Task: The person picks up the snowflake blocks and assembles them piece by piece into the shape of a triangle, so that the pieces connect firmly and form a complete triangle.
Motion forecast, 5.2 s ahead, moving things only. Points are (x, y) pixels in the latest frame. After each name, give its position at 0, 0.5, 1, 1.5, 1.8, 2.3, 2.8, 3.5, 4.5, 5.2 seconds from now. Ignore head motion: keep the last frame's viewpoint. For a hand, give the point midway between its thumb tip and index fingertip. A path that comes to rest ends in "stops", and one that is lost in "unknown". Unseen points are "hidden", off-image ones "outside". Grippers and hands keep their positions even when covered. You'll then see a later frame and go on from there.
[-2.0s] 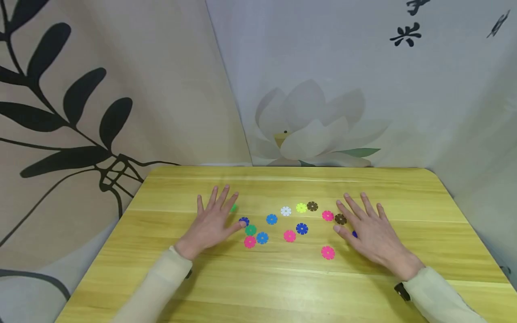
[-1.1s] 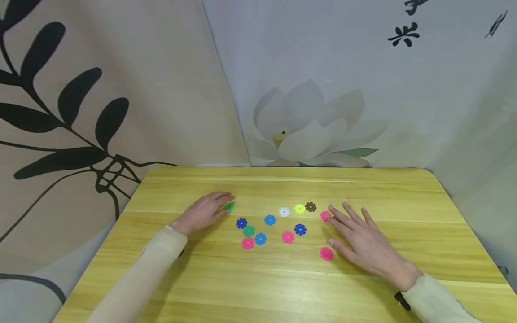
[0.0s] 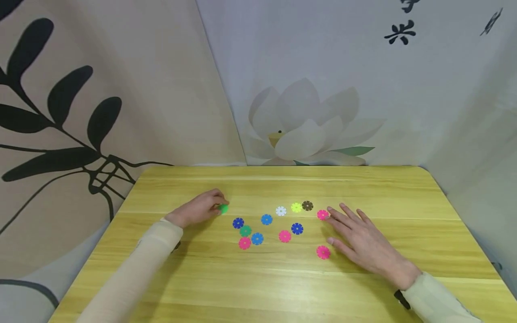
light green snowflake block: (224, 208) (221, 208) (230, 205) (241, 209) (247, 212) (253, 215) (265, 212) (280, 216) (283, 217) (279, 216)
brown snowflake block: (308, 205) (308, 205) (308, 205) (308, 205) (307, 205) (308, 206) (305, 203) (295, 211) (291, 216) (289, 215)
left hand: (220, 208) (219, 210) (227, 208) (239, 212) (244, 216) (251, 216) (261, 213) (276, 218) (280, 219) (275, 217)
right hand: (322, 230) (323, 224) (309, 209) (302, 202) (300, 205) (302, 206) (300, 204) (291, 212) stops

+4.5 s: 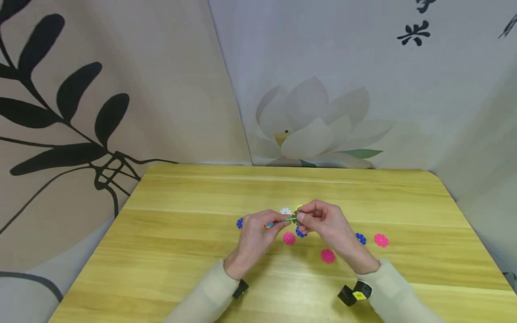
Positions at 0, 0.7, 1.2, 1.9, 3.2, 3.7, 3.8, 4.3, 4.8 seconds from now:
light green snowflake block: (289, 219) (285, 217) (284, 221) (279, 224) (262, 223) (261, 222) (261, 222) (264, 223) (268, 223)
brown snowflake block: (296, 218) (295, 217) (293, 222) (290, 225) (272, 222) (271, 221) (272, 221) (275, 222) (279, 223)
left hand: (285, 220) (280, 218) (279, 221) (286, 226) (270, 223) (269, 222) (270, 222) (273, 223) (276, 224)
right hand: (293, 215) (296, 214) (293, 221) (290, 223) (294, 230) (295, 232) (296, 232) (300, 232) (301, 227)

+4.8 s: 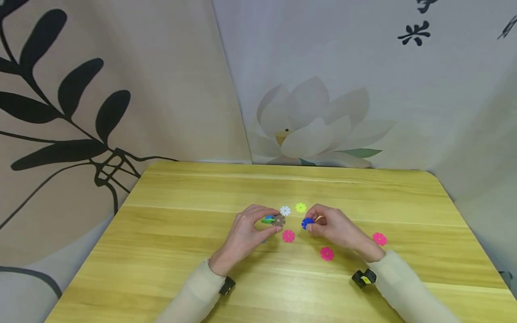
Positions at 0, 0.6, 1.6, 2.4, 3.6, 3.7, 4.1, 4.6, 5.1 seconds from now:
light green snowflake block: (268, 221) (279, 222) (283, 225) (281, 225) (272, 223) (268, 221) (269, 227) (270, 228) (267, 219)
brown snowflake block: (279, 220) (291, 221) (294, 224) (292, 223) hidden hidden hidden hidden hidden
dark blue snowflake block: (308, 223) (312, 217) (305, 222) (301, 221) (292, 219) (289, 217) stops
left hand: (276, 221) (286, 223) (290, 225) (289, 226) (286, 218) (283, 216) (277, 215) (278, 215) (281, 218)
right hand: (301, 225) (306, 218) (299, 223) (295, 224) (298, 221) (300, 222) (310, 235) (317, 250) (321, 254)

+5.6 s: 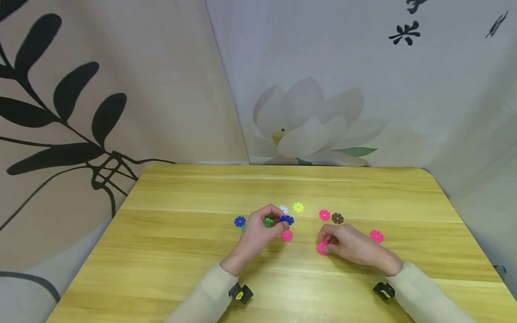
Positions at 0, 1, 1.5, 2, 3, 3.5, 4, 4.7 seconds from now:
brown snowflake block: hidden (279, 227) (280, 229) (281, 229) (279, 230) (277, 229) (276, 229) (269, 223)
pink snowflake block: (323, 248) (315, 231) (310, 229) (305, 230) (300, 231) (297, 228) (296, 230) (289, 223)
right hand: (316, 247) (309, 230) (306, 227) (300, 227) (293, 227) (295, 224) (292, 227) (312, 214)

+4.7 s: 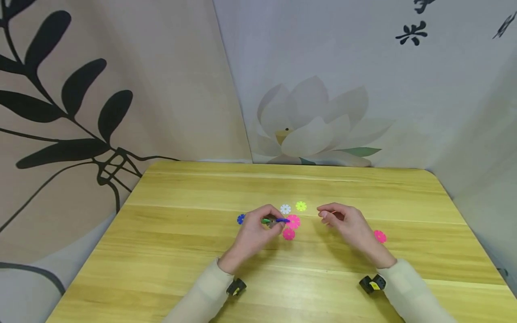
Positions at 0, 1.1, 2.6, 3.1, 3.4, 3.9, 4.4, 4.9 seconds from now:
brown snowflake block: (340, 218) (340, 218) (341, 217) (340, 218) (337, 220) (333, 221) (328, 223) (323, 226)
right hand: (315, 213) (331, 212) (337, 216) (334, 217) (331, 218) (327, 221) (323, 222) (320, 225)

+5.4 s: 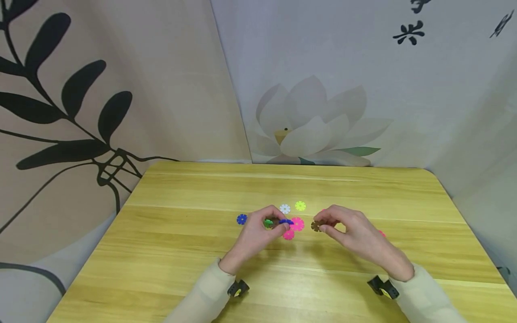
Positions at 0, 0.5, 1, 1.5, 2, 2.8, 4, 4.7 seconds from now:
light green snowflake block: (268, 223) (271, 223) (272, 224) (272, 221) (274, 219) (273, 216) (279, 205) (295, 180)
brown snowflake block: (275, 223) (278, 223) (280, 224) (279, 221) (282, 219) hidden (287, 210) (298, 189)
dark blue snowflake block: (286, 222) (288, 223) (290, 223) (290, 220) (291, 218) (292, 215) (295, 215) (301, 199)
pink snowflake block: (297, 224) (300, 226) (301, 227) (301, 225) (303, 222) (303, 215) (304, 220) (304, 208)
brown snowflake block: (317, 226) (312, 226) (312, 227) (311, 225) (313, 220) (313, 214) (309, 224) (306, 217)
left hand: (282, 226) (285, 227) (287, 228) (286, 225) (288, 222) (289, 217) (283, 183) (279, 201)
right hand: (313, 226) (308, 227) (307, 228) (304, 224) (305, 219) (308, 212) (308, 222) (306, 216)

